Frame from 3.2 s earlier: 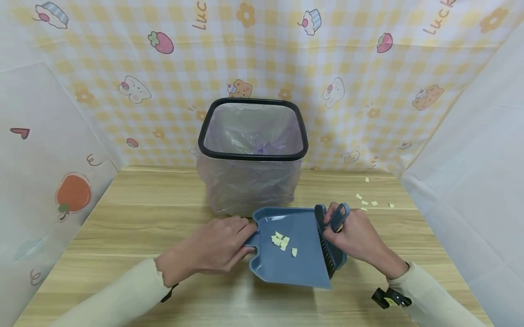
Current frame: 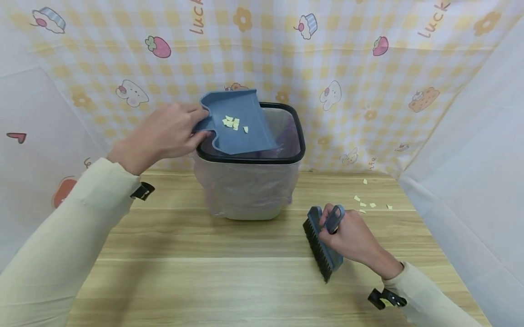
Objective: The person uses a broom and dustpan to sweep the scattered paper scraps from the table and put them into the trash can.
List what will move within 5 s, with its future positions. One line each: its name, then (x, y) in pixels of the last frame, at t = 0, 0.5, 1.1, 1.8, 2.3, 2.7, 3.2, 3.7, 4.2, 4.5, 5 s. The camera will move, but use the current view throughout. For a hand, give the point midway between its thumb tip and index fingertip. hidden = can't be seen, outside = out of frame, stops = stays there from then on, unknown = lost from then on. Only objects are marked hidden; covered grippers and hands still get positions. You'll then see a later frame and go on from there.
blue dustpan: (238, 123) (244, 123) (248, 120) (240, 117) (245, 115) (246, 112) (243, 109) (246, 120) (248, 135) (255, 145) (264, 169)
bunch of pale yellow paper scraps: (232, 124) (252, 154) (258, 153) (263, 148) (245, 142) hidden hidden hidden hidden hidden hidden
left hand: (205, 124) (210, 123) (212, 121) (207, 118) (206, 106) (208, 111) (207, 110) (206, 120) (206, 134) (207, 145) (215, 168)

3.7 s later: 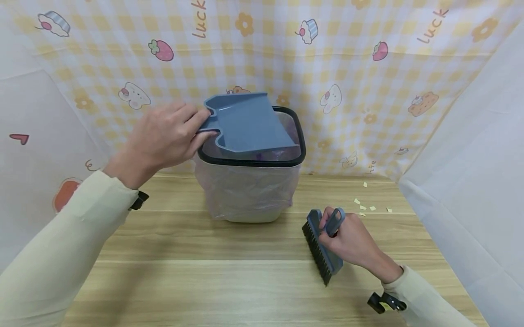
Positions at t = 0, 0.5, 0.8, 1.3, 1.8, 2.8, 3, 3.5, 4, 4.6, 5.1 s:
blue dustpan: (248, 123) (250, 138) (257, 147) (266, 171) (272, 200) (275, 247) (273, 249) (271, 250) (273, 253) stops
blue hand broom: (323, 246) (323, 246) (323, 246) (323, 247) (326, 254) (323, 247) (323, 246) (323, 247) (350, 223) (385, 198) (383, 186)
left hand: (208, 123) (208, 137) (209, 148) (217, 170) (222, 197) (236, 243) (237, 245) (238, 247) (241, 249) stops

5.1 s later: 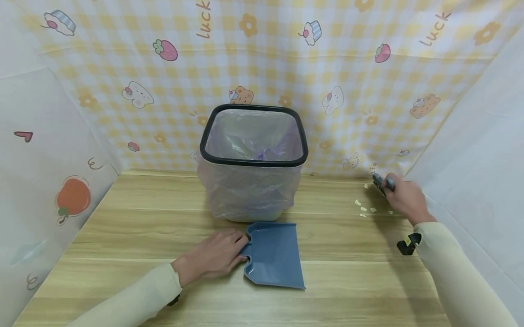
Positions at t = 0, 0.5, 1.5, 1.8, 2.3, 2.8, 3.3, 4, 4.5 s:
blue hand broom: (384, 187) (367, 191) (329, 233) (322, 250) (347, 238) (365, 247) (342, 247) (300, 249) (281, 242)
bunch of pale yellow paper scraps: (365, 208) (364, 207) hidden hidden (328, 258) (328, 258) (327, 257) (296, 260) (278, 261)
right hand: (383, 188) (366, 193) (332, 240) (328, 257) (343, 240) (358, 234) (337, 234) (294, 233) (274, 231)

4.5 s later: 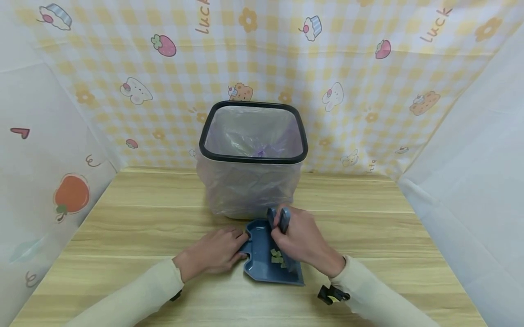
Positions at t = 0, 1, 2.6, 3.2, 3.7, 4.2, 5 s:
blue dustpan: (271, 252) (273, 252) (311, 194) (266, 126) (240, 113) (251, 112) (246, 108)
blue hand broom: (281, 239) (321, 243) (324, 254) (321, 247) stops
bunch of pale yellow paper scraps: (278, 258) (271, 258) (305, 204) (268, 134) (242, 125) (250, 142) hidden
left hand: (243, 249) (242, 247) (255, 185) (222, 129) (207, 114) (210, 102) (205, 105)
right hand: (273, 229) (317, 229) (313, 223) (316, 232) stops

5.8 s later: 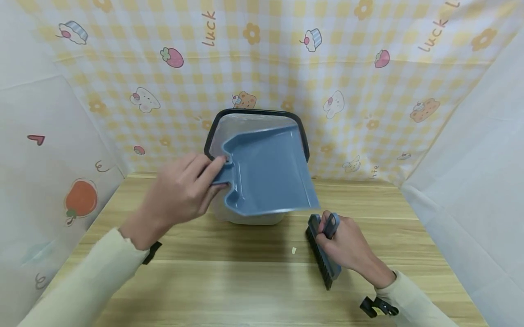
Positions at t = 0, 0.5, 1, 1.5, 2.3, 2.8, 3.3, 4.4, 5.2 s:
blue dustpan: (269, 172) (283, 227) (269, 257) (264, 260) (264, 260) (264, 259) (275, 260) (294, 194) (259, 133)
blue hand broom: (323, 251) (329, 254) (324, 250) (323, 250) (290, 252) (308, 246) (319, 250) (320, 257) (320, 252)
single pale yellow paper scrap: (294, 250) (294, 250) (294, 250) (294, 250) (270, 254) (263, 255) (275, 257) (294, 191) (261, 135)
left hand: (223, 171) (236, 221) (236, 248) (232, 254) (234, 253) (233, 253) (243, 251) (244, 184) (218, 131)
right hand: (319, 236) (322, 234) (319, 235) (318, 235) (283, 237) (306, 231) (316, 233) (313, 230) (316, 236)

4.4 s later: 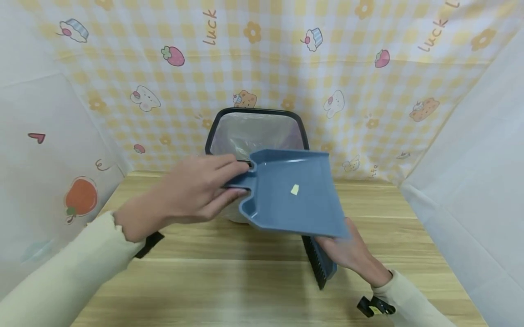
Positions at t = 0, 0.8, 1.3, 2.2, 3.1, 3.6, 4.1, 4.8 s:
blue dustpan: (295, 193) (260, 132) (243, 119) (250, 113) (254, 138) (264, 158) (271, 185) (276, 226)
single pale yellow paper scrap: (295, 190) (261, 134) (244, 120) hidden hidden hidden hidden hidden
left hand: (245, 183) (219, 130) (207, 118) (214, 112) (211, 137) (218, 158) (223, 183) (229, 223)

